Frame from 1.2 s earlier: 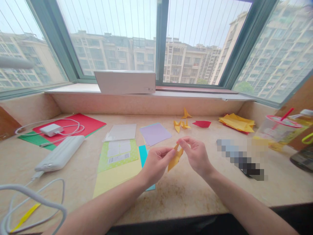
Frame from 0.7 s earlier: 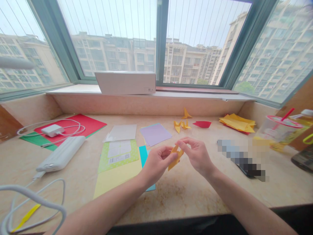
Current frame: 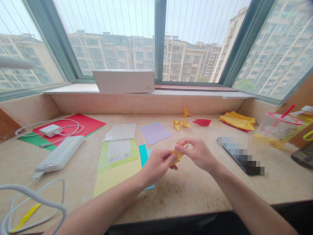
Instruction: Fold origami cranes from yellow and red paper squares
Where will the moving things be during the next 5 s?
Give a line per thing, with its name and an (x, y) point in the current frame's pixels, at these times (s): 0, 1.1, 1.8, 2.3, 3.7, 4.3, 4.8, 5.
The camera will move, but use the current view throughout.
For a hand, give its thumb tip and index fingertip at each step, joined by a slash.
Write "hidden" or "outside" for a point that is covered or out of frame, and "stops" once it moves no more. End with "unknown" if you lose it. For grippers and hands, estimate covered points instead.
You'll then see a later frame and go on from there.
yellow origami crane: (177, 155) (171, 150) (169, 147) (168, 147) (171, 146) (171, 148) (171, 148) (170, 150)
left hand: (179, 155)/(180, 163) (176, 149)/(176, 158) (175, 147)/(175, 154) (175, 148)/(174, 153) (174, 147)/(174, 153) (175, 149)/(177, 153) stops
right hand: (176, 147)/(177, 152) (176, 146)/(175, 144) (175, 143)/(173, 144) (174, 144)/(172, 146) (178, 145)/(175, 138) (178, 148)/(176, 147) stops

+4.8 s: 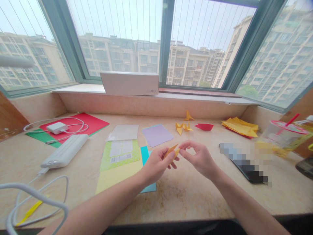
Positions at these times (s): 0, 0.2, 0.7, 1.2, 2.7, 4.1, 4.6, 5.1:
yellow origami crane: (174, 151) (172, 153) (173, 151) (173, 155) (172, 157) (174, 156) (175, 159) (174, 156)
left hand: (178, 152)/(179, 156) (179, 153)/(179, 154) (178, 151)/(179, 157) (178, 154)/(180, 163) (175, 152)/(177, 160) (172, 158)/(179, 156) (174, 161)/(181, 155) (174, 157)/(178, 156)
right hand: (180, 150)/(179, 150) (179, 150)/(179, 150) (180, 151)/(180, 153) (182, 153)/(181, 154) (180, 155)/(178, 154) (178, 153)/(177, 159) (179, 156)/(179, 162) (178, 155)/(180, 160)

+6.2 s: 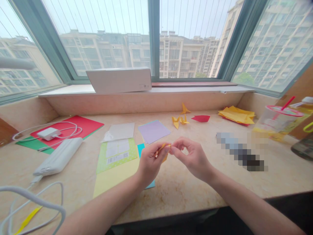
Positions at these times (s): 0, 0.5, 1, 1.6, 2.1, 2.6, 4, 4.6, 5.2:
right hand: (171, 148)/(172, 152) (172, 147)/(172, 150) (172, 146)/(169, 153) (173, 151)/(175, 158) (172, 149)/(171, 153) (172, 149)/(171, 153) (174, 149)/(176, 154) (173, 146)/(171, 149) (173, 146)/(171, 150)

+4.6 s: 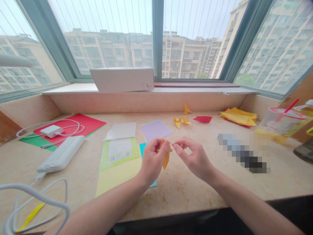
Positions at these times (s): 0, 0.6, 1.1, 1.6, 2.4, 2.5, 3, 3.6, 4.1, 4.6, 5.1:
yellow origami crane: (166, 156) (169, 156) (169, 158) (169, 155) (170, 149) (171, 149) (173, 146) (174, 142) (173, 143) (174, 142) (175, 142)
left hand: (170, 141)/(169, 147) (173, 144)/(174, 148) (174, 144)/(173, 151) (170, 140)/(172, 148) (177, 148)/(176, 154) (178, 148)/(177, 153) (176, 147)/(177, 149) (176, 146)/(172, 149) (172, 143)/(172, 150) (169, 140)/(167, 147) (170, 140)/(166, 149)
right hand: (176, 146)/(174, 149) (176, 145)/(174, 150) (174, 147)/(174, 152) (173, 144)/(172, 150) (175, 141)/(174, 146) (176, 140)/(175, 144) (179, 138)/(176, 140) (181, 137)/(180, 140) (176, 142)/(174, 148) (180, 136)/(182, 145) (181, 136)/(182, 144)

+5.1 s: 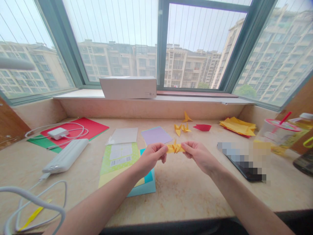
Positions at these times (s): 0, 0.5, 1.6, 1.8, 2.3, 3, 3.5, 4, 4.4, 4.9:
yellow origami crane: (175, 148) (176, 148) (173, 147) (172, 148) (172, 148) (172, 146) (169, 150) (172, 152) (171, 152) (174, 147)
left hand: (170, 146)/(166, 155) (170, 147)/(166, 155) (170, 146)/(169, 153) (169, 145)/(171, 151) (168, 144)/(169, 150) (169, 146)/(165, 146) (165, 144)/(166, 147) (168, 146)/(168, 148) (167, 145)/(166, 147) (170, 147)/(168, 145)
right hand: (180, 143)/(181, 151) (181, 143)/(181, 151) (179, 143)/(178, 151) (176, 148)/(179, 157) (178, 148)/(182, 158) (177, 146)/(173, 150) (176, 146)/(174, 154) (174, 151)/(173, 153) (174, 150)/(173, 152) (177, 146)/(176, 148)

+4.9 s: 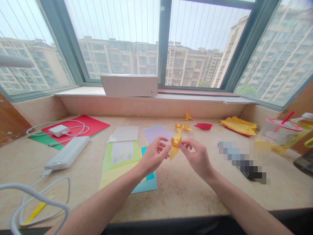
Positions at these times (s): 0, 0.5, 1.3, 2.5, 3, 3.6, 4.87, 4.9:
yellow origami crane: (175, 145) (176, 151) (178, 149) (186, 133) (188, 138) (188, 138) (196, 136) (196, 136)
left hand: (172, 146)/(169, 143) (177, 152)/(169, 148) (180, 157)/(171, 148) (161, 142)/(162, 146) (159, 142)/(159, 146) (160, 143)/(160, 147) (195, 124)/(192, 120) (195, 123)/(192, 119)
right hand: (179, 145)/(177, 146) (182, 138)/(180, 149) (181, 140)/(182, 149) (189, 135)/(188, 138) (197, 140)/(195, 137) (194, 139)/(194, 136) (202, 134)/(199, 136) (202, 134)/(200, 136)

